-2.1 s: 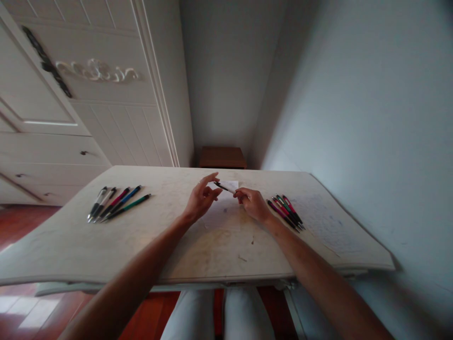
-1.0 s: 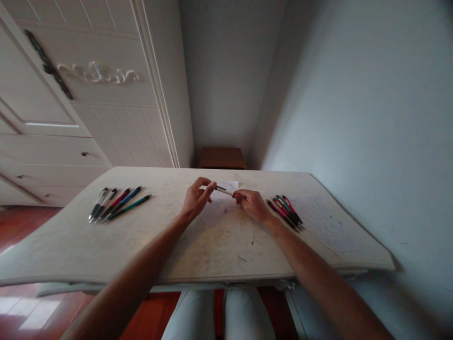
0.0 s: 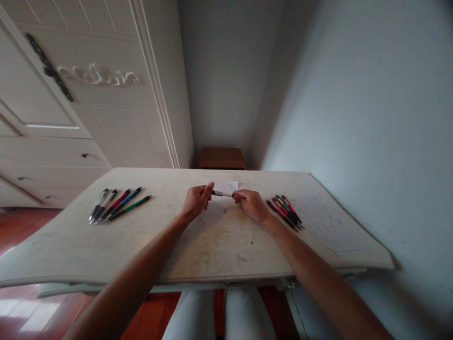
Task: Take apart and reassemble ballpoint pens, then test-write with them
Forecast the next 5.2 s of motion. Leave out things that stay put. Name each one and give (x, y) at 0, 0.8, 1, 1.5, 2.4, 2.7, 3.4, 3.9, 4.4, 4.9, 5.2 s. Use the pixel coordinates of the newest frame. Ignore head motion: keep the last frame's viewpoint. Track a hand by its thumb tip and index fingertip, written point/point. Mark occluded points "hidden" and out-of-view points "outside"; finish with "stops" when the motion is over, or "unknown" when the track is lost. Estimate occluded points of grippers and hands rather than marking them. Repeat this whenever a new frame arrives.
left hand: (214, 184)/(210, 201) (215, 185)/(210, 203) (217, 186)/(215, 198) (222, 194)/(219, 196) (222, 193)/(220, 195) (216, 186)/(213, 202) (216, 185)/(211, 204) (219, 193)/(216, 188) (214, 194)/(216, 189) (216, 193)/(217, 191) (214, 189)/(213, 189)
right hand: (237, 196)/(230, 199) (232, 199)/(230, 198) (233, 198)/(231, 197) (233, 197)/(229, 195) (233, 197)/(230, 199) (232, 199)/(229, 200) (232, 199)/(229, 200) (236, 196)/(232, 194) (242, 196)/(238, 195) stops

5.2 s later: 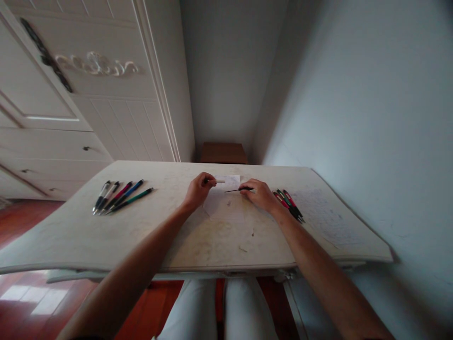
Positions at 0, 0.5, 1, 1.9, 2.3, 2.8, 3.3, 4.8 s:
white pen barrel with black clip: (216, 181) (214, 176) (211, 184) (210, 190) (209, 191) (205, 191) (208, 190) (198, 194)
black pen grip section: (246, 188) (246, 185) (244, 187) (244, 191) (246, 189) (253, 181) (257, 180) (249, 187)
thin pen ink refill: (233, 191) (232, 185) (229, 188) (228, 189) (224, 189) (220, 188) stops
left hand: (216, 182)/(215, 182) (212, 176)/(215, 178) (223, 189)/(216, 188) (212, 190)/(215, 194) (206, 191)/(215, 192) (209, 186)/(210, 191) (204, 190)/(211, 191) (182, 171)/(186, 167)
right hand: (241, 191)/(238, 190) (240, 188)/(239, 186) (238, 190)/(237, 188) (240, 193)/(237, 191) (243, 191)/(239, 189) (250, 181)/(245, 179) (253, 181)/(254, 180) (264, 168)/(259, 183)

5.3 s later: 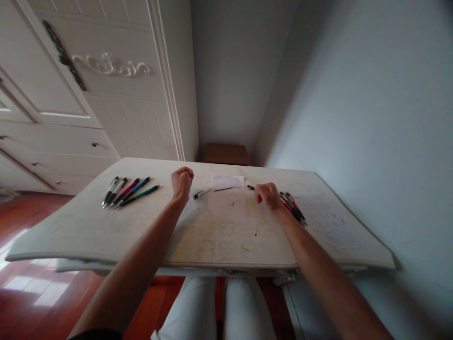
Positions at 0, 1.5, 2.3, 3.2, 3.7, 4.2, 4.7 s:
white pen barrel with black clip: (202, 193) (205, 191) (206, 191) (208, 189) (210, 187) (210, 187) (200, 188)
thin pen ink refill: (224, 189) (224, 189) (224, 189) (228, 195) (229, 195) (233, 195) (250, 181)
left hand: (189, 179)/(192, 175) (207, 192)/(205, 191) (212, 189)/(214, 189) (219, 194)/(220, 196) (214, 188)/(217, 186) (216, 186)/(218, 187) (234, 201)/(236, 203)
right hand: (255, 186)/(257, 201) (254, 189)/(253, 189) (256, 187)/(254, 184) (237, 194)/(231, 189) (235, 194)/(232, 191) (238, 196)/(237, 197) (251, 185)/(246, 185)

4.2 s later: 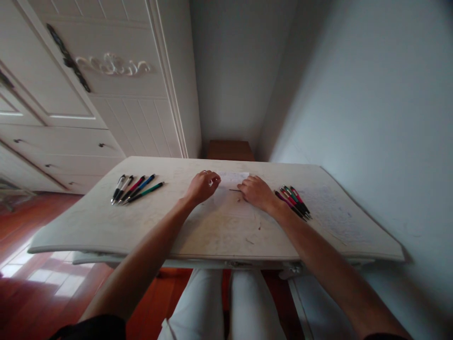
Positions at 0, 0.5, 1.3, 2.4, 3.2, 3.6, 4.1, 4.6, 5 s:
white pen barrel with black clip: (213, 182) (203, 183) stops
thin pen ink refill: (236, 190) (252, 175) (244, 179) (243, 181) (243, 180) (243, 180) (243, 181) (241, 182) (235, 185)
left hand: (219, 181)/(221, 182) (237, 195)/(239, 198) (229, 175)/(226, 177) (233, 180)/(231, 181) (230, 178)/(228, 179) (230, 177)/(228, 179) (231, 180)/(230, 181) (231, 184)/(232, 183) (231, 188)/(233, 187)
right hand: (241, 191)/(240, 192) (254, 179)/(249, 180) (245, 182)/(241, 179) (245, 183)/(241, 182) (246, 182)/(241, 181) (247, 182)/(242, 181) (246, 182)/(242, 182) (248, 180)/(246, 175) (245, 182)/(244, 178)

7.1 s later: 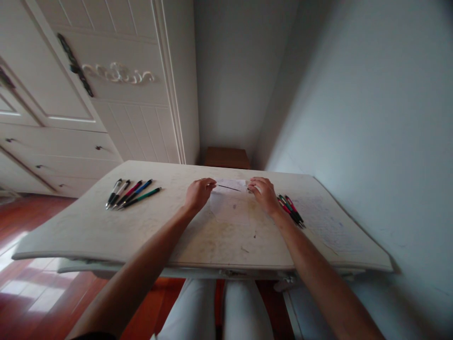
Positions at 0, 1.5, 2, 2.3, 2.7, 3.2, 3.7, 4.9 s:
left hand: (214, 185)/(217, 184) (215, 185)/(218, 185) (217, 186)/(219, 186) (216, 186)/(220, 186) (214, 186)/(219, 187) (214, 187)/(219, 189) (213, 188)/(219, 190) (221, 191)/(224, 191)
right hand: (249, 185)/(246, 187) (246, 189)/(243, 189) (245, 189)/(243, 191) (246, 191)/(243, 192) (245, 193)/(244, 195) (244, 197)/(243, 199) (244, 198)/(243, 200) (243, 193)/(242, 193)

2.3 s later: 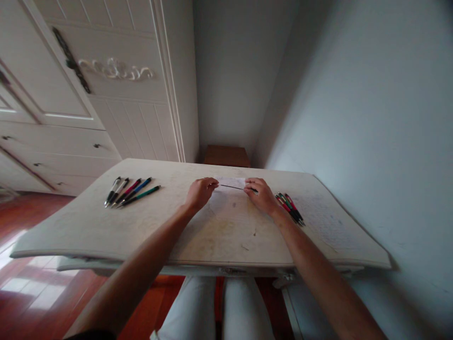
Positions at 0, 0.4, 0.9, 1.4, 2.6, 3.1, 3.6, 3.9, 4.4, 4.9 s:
thin pen ink refill: (231, 187) (231, 187) (229, 190) (229, 190) (233, 191) (235, 190) (237, 188) stops
left hand: (216, 184)/(219, 185) (214, 184)/(219, 185) (214, 185)/(219, 187) (213, 187)/(219, 188) (221, 189)/(224, 189) (223, 190)/(224, 187) (220, 192)/(223, 184) (213, 189)/(217, 181) (213, 174)/(213, 177) (216, 188)/(217, 187)

